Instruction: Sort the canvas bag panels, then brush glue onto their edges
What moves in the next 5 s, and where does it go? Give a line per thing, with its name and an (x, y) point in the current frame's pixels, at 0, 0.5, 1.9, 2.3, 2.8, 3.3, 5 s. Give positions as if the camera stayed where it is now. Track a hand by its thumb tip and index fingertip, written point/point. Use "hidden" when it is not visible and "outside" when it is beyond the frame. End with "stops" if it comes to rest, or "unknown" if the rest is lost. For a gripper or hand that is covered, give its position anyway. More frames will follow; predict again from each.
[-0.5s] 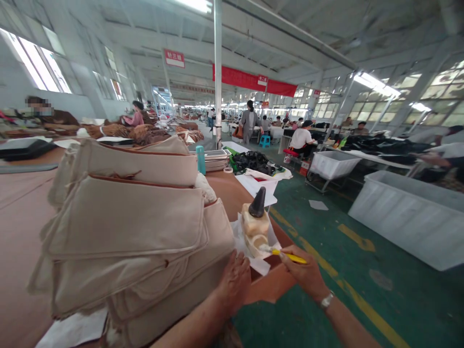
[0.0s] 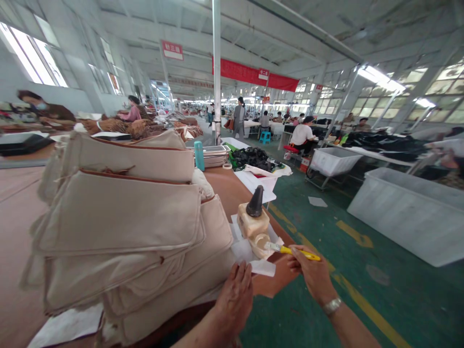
yellow-handled glue brush: (291, 251) (281, 268) hidden hidden (299, 262) (273, 243) (242, 347)
beige canvas bag panel: (125, 215) (125, 215) (125, 215) (125, 215) (129, 239) (113, 293) outside
left hand: (252, 296)/(252, 278) (249, 310)/(253, 299) (159, 270)/(152, 282) (173, 196)/(170, 192) (176, 205)/(175, 202) (179, 234)/(174, 243) outside
right hand: (297, 250)/(292, 248) (290, 279)/(275, 271) unknown

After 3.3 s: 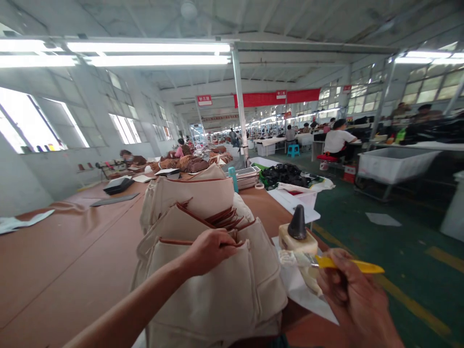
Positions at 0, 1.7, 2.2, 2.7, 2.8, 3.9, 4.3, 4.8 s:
yellow-handled glue brush: (326, 262) (313, 343) (324, 319) (332, 303) (324, 303) (244, 287) (246, 288) outside
beige canvas bag panel: (199, 292) outside (294, 307) (180, 336) (180, 336) outside (184, 347) outside
left hand: (236, 249)/(233, 257) outside/(218, 330) (215, 217)/(212, 275) (190, 304)/(191, 286) (191, 305)/(193, 282) (201, 331)/(190, 346) outside outside
right hand: (332, 254)/(336, 270) (302, 316)/(309, 326) unknown

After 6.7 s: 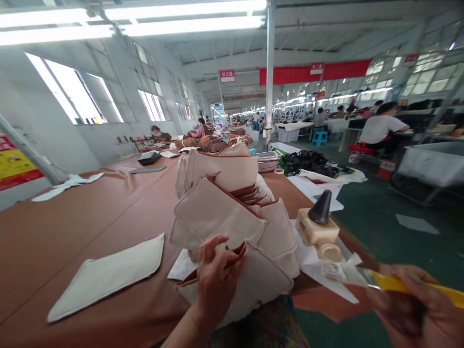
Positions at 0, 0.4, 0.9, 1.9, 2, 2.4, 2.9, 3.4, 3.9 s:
yellow-handled glue brush: (395, 285) (335, 273) (325, 252) (328, 284) (336, 292) (363, 282) (394, 271) (338, 249) (323, 236)
beige canvas bag panel: (239, 285) (245, 299) (253, 303) (254, 312) (249, 311) (430, 311) (239, 260) (233, 260) (266, 293)
left hand: (239, 257)/(236, 261) (259, 280)/(252, 280) (270, 289)/(273, 292) (288, 309)/(281, 312) (285, 308)/(278, 310) (340, 203)/(315, 206) (217, 245)/(222, 240) (265, 234)/(262, 230) (282, 260)/(279, 269)
right hand: (395, 273)/(410, 297) (333, 256)/(340, 266) (312, 239)/(317, 249) (321, 270)/(327, 285) (326, 273)/(333, 288) unknown

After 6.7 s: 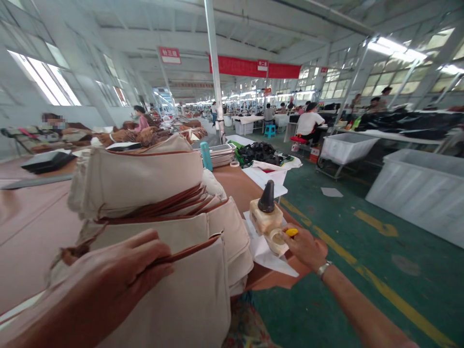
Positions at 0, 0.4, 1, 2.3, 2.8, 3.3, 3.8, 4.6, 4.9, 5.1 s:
yellow-handled glue brush: (287, 234) (296, 256) (338, 247) (306, 301) outside hidden hidden (236, 255) (249, 252) (254, 248)
beige canvas bag panel: hidden (202, 310) (204, 340) outside outside hidden (125, 310) (154, 323) (153, 331) (152, 340)
right hand: (284, 233)/(283, 236) (293, 259)/(288, 259) (332, 240)/(333, 243) (302, 281)/(306, 284) (323, 323)/(328, 331) unknown

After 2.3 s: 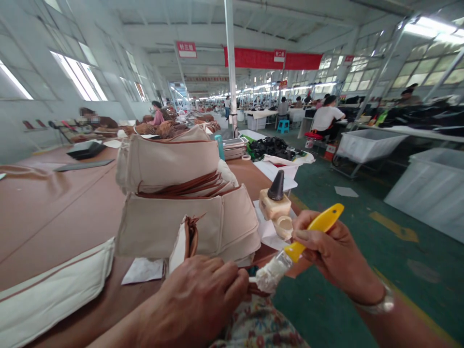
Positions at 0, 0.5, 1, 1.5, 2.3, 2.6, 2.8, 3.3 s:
yellow-handled glue brush: (301, 246) (318, 271) hidden hidden (248, 219) (258, 216) (262, 214) (265, 244)
beige canvas bag panel: (196, 280) (212, 298) (318, 256) (165, 254) (187, 264) (187, 268) (187, 272) (170, 276)
left hand: (239, 291)/(241, 290) (238, 292)/(236, 292) (270, 218)/(244, 226) (161, 229)/(167, 230) (209, 242)/(209, 239) (210, 245)/(208, 244) (211, 251)/(204, 253) (209, 262)/(205, 267)
right hand: (299, 232)/(302, 236) (310, 254)/(315, 262) unknown

